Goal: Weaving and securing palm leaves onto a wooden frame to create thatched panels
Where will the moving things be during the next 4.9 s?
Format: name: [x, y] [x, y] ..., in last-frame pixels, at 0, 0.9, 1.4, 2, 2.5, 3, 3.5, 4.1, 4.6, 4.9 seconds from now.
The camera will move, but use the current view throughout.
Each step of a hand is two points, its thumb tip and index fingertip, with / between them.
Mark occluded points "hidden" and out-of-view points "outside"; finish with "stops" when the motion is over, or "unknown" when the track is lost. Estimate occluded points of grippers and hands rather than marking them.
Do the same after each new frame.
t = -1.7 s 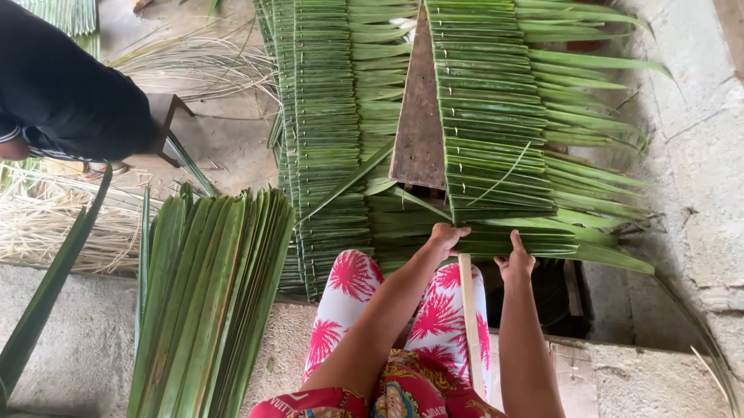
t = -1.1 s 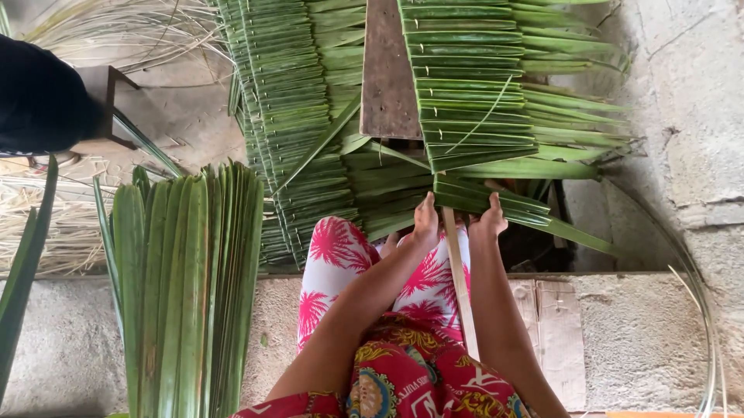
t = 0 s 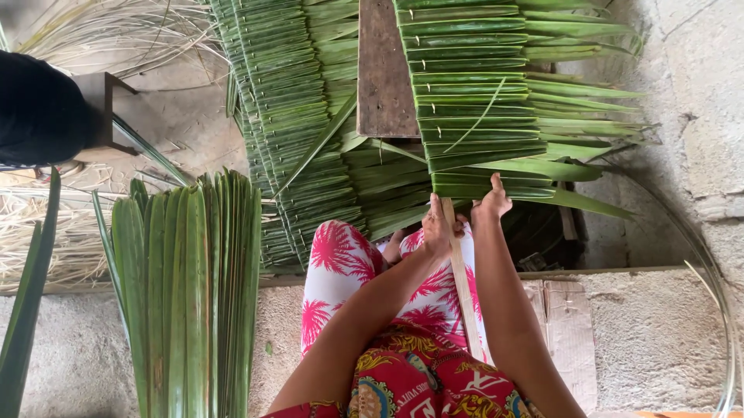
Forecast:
palm thatch panel on wooden slat: [471, 77] [471, 77] [471, 77] [637, 23] [623, 30] [599, 34] [611, 26] [593, 24] outside outside
folded green palm leaves: [494, 186] [494, 178] [495, 181] [498, 176] [495, 175] [494, 176] [495, 177] [496, 179] [509, 173] [519, 170]
thin stitching strip: [480, 120] [480, 120] [480, 120] [480, 120] [454, 122] [450, 142] [454, 148] [454, 155] [462, 151] [476, 137]
left hand: [432, 193]/[448, 207] [443, 158]/[432, 170] [448, 168]/[436, 175] [452, 129]/[459, 104] [450, 103]/[448, 97] [452, 156]/[450, 157] [455, 158]/[449, 159] [452, 163]/[448, 161] [464, 158]/[456, 154] [451, 165]/[458, 163]
right hand: [495, 177]/[502, 196] [499, 166]/[499, 183] [489, 162]/[484, 181] [462, 163]/[468, 179] [462, 158]/[466, 177] [461, 162]/[463, 176] [458, 162]/[465, 175] [460, 168]/[465, 179] [463, 151]/[466, 166] [476, 133]/[484, 155]

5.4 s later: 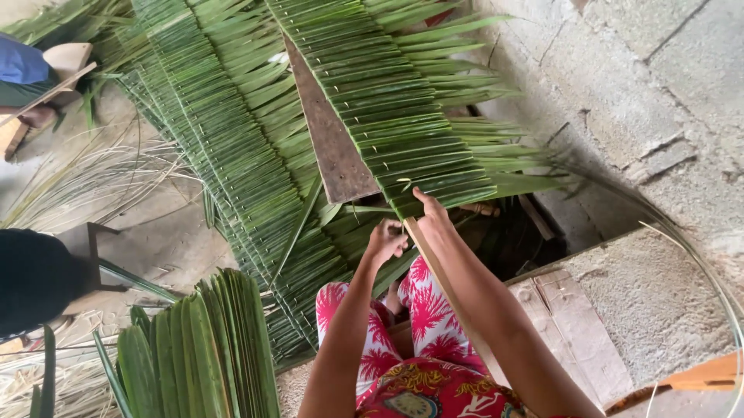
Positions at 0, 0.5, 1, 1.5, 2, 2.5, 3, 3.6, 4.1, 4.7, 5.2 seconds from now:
palm thatch panel on wooden slat: [381, 95] [382, 104] [386, 107] [385, 108] [380, 105] [377, 88] [378, 89] [381, 92] [377, 93] [376, 99] [376, 119]
folded green palm leaves: [450, 199] [448, 204] [450, 202] [449, 204] [446, 202] [457, 191] [453, 197] [446, 203] [442, 202] [439, 201] [429, 201]
thin stitching strip: [401, 209] [379, 205] [395, 209] [398, 209] [396, 205] [408, 186] [408, 195] [413, 220] [410, 222] [416, 216] [404, 185]
left hand: [408, 236]/[402, 225] [375, 204]/[377, 200] [399, 217]/[402, 220] [402, 215]/[407, 222] [401, 214]/[404, 217] [414, 198]/[412, 200] [411, 191]/[412, 192] [429, 233]/[426, 231] [428, 237]/[428, 235] [444, 232]/[442, 229] [343, 293]/[342, 284]
right hand: [405, 183]/[419, 200] [414, 193]/[421, 206] [410, 188]/[425, 204] [411, 188]/[420, 199] [413, 190]/[420, 202] [414, 181]/[422, 193] [409, 189]/[417, 203] [409, 194]/[417, 212] [401, 196]/[408, 212] [401, 192]/[405, 207] [414, 206]/[393, 224]

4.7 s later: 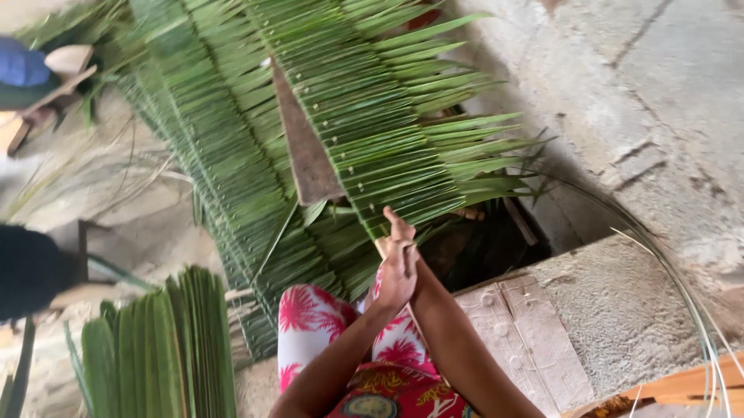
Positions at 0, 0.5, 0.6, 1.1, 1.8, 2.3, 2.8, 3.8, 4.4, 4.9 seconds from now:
palm thatch panel on wooden slat: [358, 110] [349, 133] [343, 134] [330, 118] [322, 112] [320, 108] [326, 123] [339, 156] [329, 152] [337, 148]
folded green palm leaves: [421, 214] [407, 214] [406, 216] hidden hidden hidden hidden hidden hidden hidden
thin stitching strip: [391, 230] [377, 198] stops
left hand: [415, 248]/[414, 245] [315, 306]/[315, 297] [296, 319]/[300, 315] [303, 324]/[307, 322] [307, 323]/[309, 321] [308, 321]/[306, 315] [298, 318]/[295, 313] outside outside outside
right hand: [381, 204]/[388, 219] [392, 219]/[372, 236] [380, 235]/[364, 250] [363, 221]/[366, 234] [388, 218]/[371, 233] [397, 238]/[397, 242] [396, 231]/[393, 236] [390, 233]/[388, 239] [388, 233]/[385, 237] [392, 232]/[401, 227]

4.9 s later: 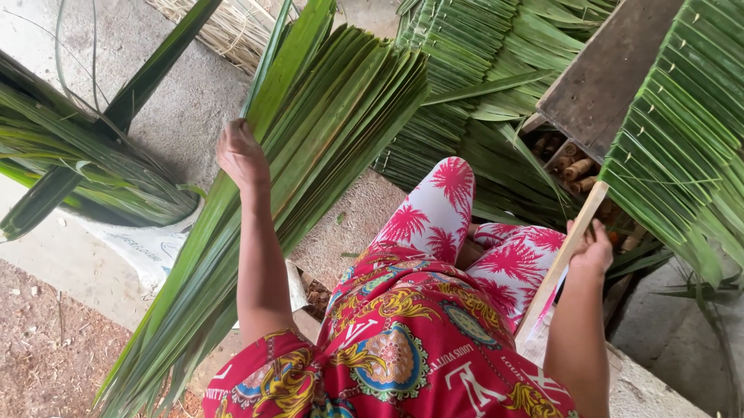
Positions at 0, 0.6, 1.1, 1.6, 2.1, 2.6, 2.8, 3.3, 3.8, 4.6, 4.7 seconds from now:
broad green palm leaf: [238, 163] [351, 214] [397, 235] [395, 237] [395, 238] [396, 236] [399, 230] [421, 216] [418, 217] stops
narrow green palm leaf: hidden hidden hidden [285, 193] [288, 190] [282, 186] [350, 185] [401, 201] stops
left hand: [239, 124]/[242, 120] [411, 186]/[412, 183] [328, 163]/[324, 158] [316, 168]/[297, 155] [310, 169]/[303, 162] [301, 151]/[298, 149] [367, 174]/[361, 175] [410, 208]/[408, 191] [413, 205]/[419, 189] [422, 207]/[428, 192] [422, 207]/[428, 193]
right hand: [597, 219]/[600, 222] [494, 179]/[473, 169] [465, 189]/[448, 184] [453, 183]/[437, 189] [451, 184]/[438, 189] [450, 185]/[440, 188] [445, 183]/[442, 181] [440, 192]/[438, 184] [441, 193]/[437, 186] [450, 202]/[447, 199] [451, 202]/[448, 199]

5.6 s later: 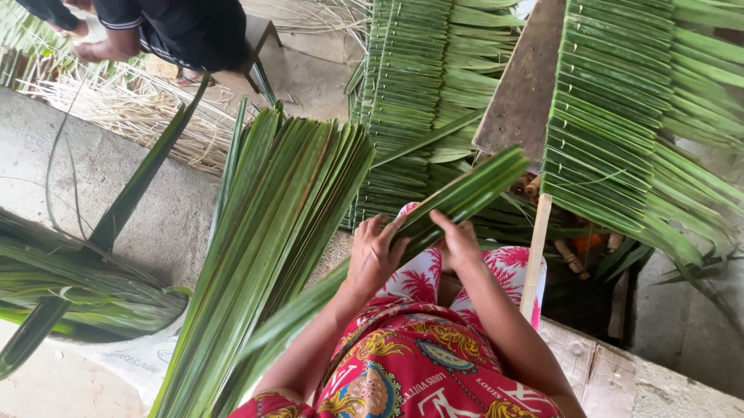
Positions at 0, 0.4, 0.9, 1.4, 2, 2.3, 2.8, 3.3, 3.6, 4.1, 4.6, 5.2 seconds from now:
broad green palm leaf: [389, 250] [407, 201] [480, 203] [477, 194] [469, 197] [472, 193] [472, 190] [473, 192] [464, 193] [575, 233] [597, 230] [583, 231]
narrow green palm leaf: [381, 240] [404, 189] [481, 190] [478, 184] [474, 188] [478, 184] [477, 182] [478, 182] [468, 185] [579, 225] [601, 223] [587, 224]
left hand: [406, 240]/[403, 219] [469, 249]/[471, 227] [485, 258]/[484, 244] [485, 254]/[482, 241] [512, 217]/[518, 209] [544, 223]/[555, 199] [542, 224]/[549, 198] [519, 200]/[514, 197] [536, 204]/[512, 204] [553, 206]/[523, 207] [552, 201]/[532, 202] [556, 200]/[538, 199]
right hand: [432, 213]/[436, 213] [540, 204]/[543, 201] [598, 247]/[599, 248] [571, 226]/[567, 233] [559, 223]/[554, 229] [557, 220]/[552, 225] [547, 212]/[540, 220] [551, 212]/[550, 223] [545, 209]/[544, 219] [539, 214]/[535, 223] [590, 220]/[552, 241] [594, 226]/[583, 240]

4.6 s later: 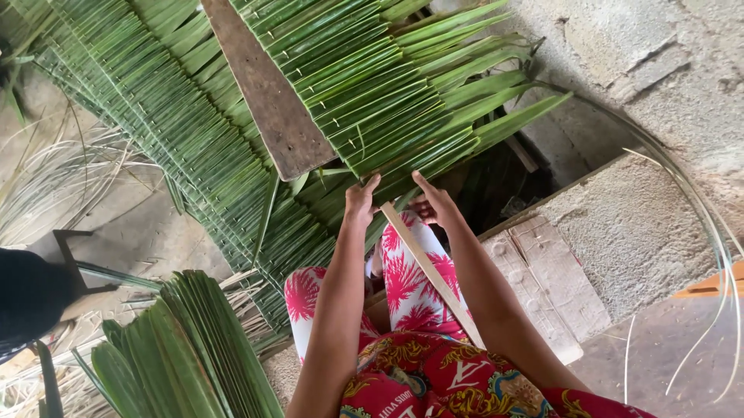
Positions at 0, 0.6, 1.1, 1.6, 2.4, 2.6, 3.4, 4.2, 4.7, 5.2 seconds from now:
broad green palm leaf: [428, 165] [426, 166] [427, 184] [421, 173] [423, 188] [421, 186] [421, 166] [420, 158] [425, 167] [423, 159]
narrow green palm leaf: [424, 157] [422, 159] [425, 175] [419, 165] [422, 179] [420, 178] [419, 160] [417, 150] [422, 159] [420, 151]
left hand: [379, 177]/[371, 185] [379, 174]/[373, 178] [363, 194]/[373, 205] [370, 201]/[381, 206] [364, 169]/[371, 184] [354, 179]/[369, 182] [361, 174]/[369, 180] [365, 167]/[366, 182] stops
right hand: [411, 172]/[410, 204] [430, 153]/[437, 164] [435, 169]/[445, 185] [427, 154]/[443, 169] [428, 174]/[439, 187] [429, 175]/[439, 191] [427, 153]/[441, 166] [423, 143]/[436, 158] [426, 153]/[446, 171] [422, 142]/[445, 159]

